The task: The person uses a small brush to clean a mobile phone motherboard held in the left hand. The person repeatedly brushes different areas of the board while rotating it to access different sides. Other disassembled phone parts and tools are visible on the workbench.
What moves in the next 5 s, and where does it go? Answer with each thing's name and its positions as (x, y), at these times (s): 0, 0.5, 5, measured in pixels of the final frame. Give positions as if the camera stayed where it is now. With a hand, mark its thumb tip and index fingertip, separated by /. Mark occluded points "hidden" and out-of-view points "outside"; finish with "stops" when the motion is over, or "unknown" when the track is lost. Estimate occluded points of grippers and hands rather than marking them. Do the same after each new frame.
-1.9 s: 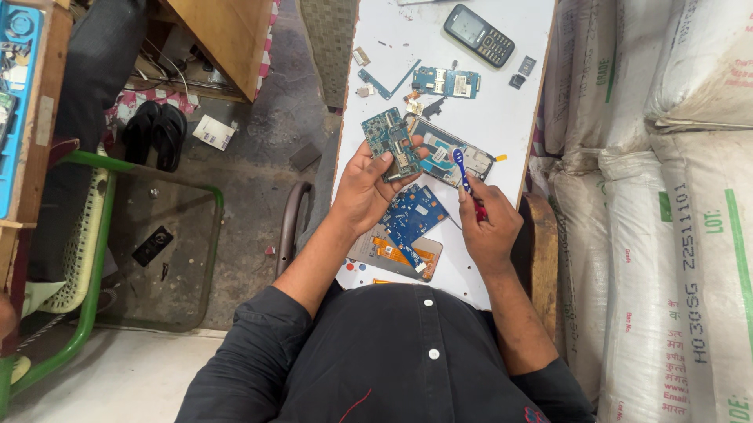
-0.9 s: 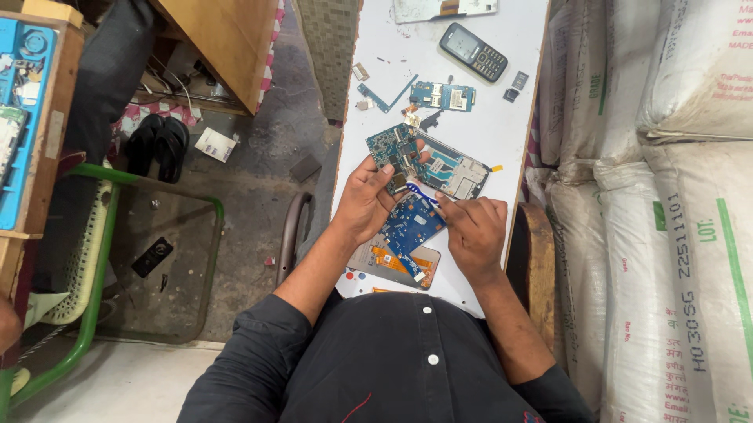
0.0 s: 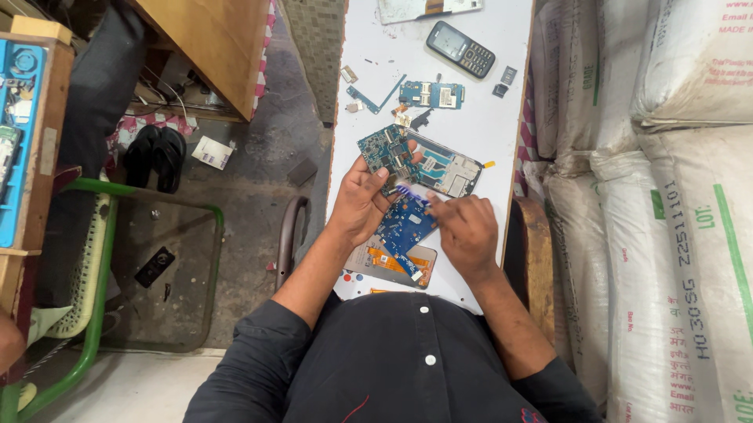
green phone motherboard: (389, 156) (387, 160) (390, 173)
blue and red toothbrush: (429, 206) (491, 202) hidden
right hand: (437, 209)/(429, 190) (474, 201)/(483, 185) (421, 397)/(382, 385)

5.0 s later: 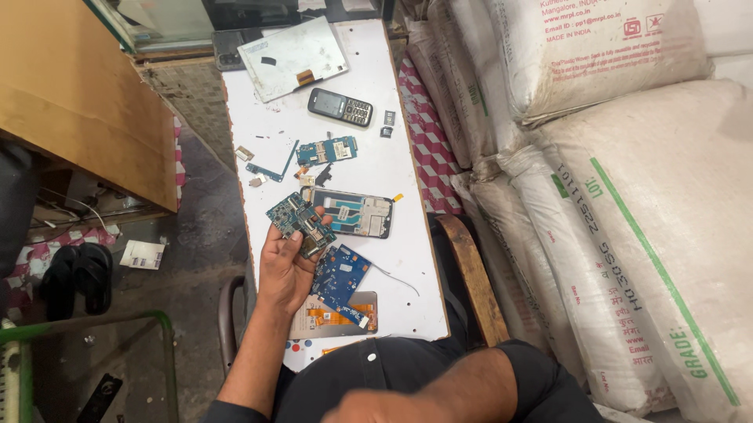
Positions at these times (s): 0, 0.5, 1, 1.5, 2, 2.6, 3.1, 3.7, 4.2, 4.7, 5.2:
green phone motherboard: (300, 224) (304, 232) (316, 231) (317, 232) (318, 232) (324, 239) (326, 238) (331, 242) stops
blue and red toothbrush: hidden (377, 273) (373, 237) (345, 241) (347, 239) (353, 241) (358, 237) (352, 244) (346, 252) (342, 259) (349, 259)
left hand: (299, 230)/(302, 208) (297, 234)/(303, 205) (307, 234)/(319, 210) (312, 237)/(324, 212) (315, 235)/(325, 211) (321, 240)/(334, 215) (322, 241)/(333, 215) (332, 245)/(342, 223) stops
right hand: outside (385, 258)/(352, 275) (366, 241)/(365, 209) (351, 253)/(335, 236) (355, 248)/(339, 235) (356, 248)/(349, 236) (358, 247)/(351, 232) (358, 253)/(346, 240) (353, 262)/(339, 249) (353, 266)/(338, 255) (359, 261)/(345, 247)

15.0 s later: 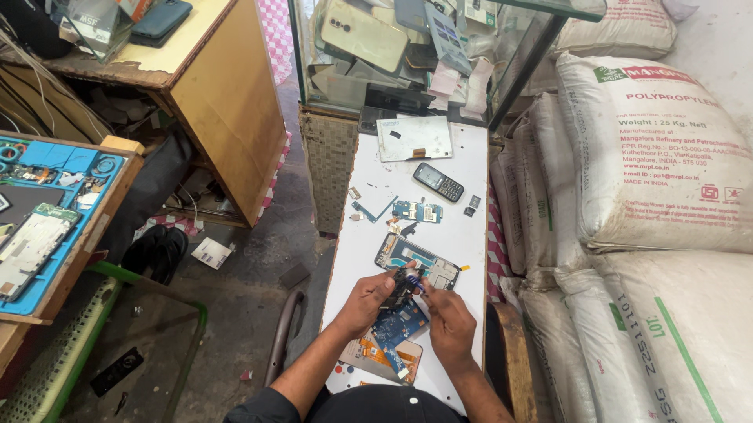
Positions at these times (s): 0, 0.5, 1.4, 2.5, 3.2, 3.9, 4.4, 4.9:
left hand: (392, 277)/(414, 282) (390, 278)/(415, 278) (392, 279)/(414, 280) (393, 280)/(411, 264) (409, 304)/(417, 279) (410, 300)/(415, 261) (411, 297)/(417, 269) (408, 297)/(417, 275)

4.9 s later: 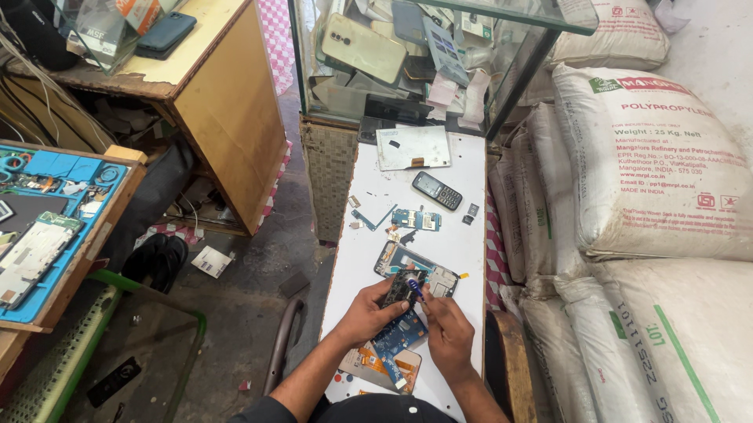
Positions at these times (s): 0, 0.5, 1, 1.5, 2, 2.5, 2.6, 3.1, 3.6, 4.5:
left hand: (408, 306)/(417, 284) (408, 304)/(415, 282) (408, 304)/(415, 283) (408, 303)/(417, 286) (408, 302)/(418, 289) (407, 300)/(416, 287) (406, 299)/(416, 289) (404, 299)/(414, 289) (400, 302)/(411, 301) (406, 305)/(416, 294)

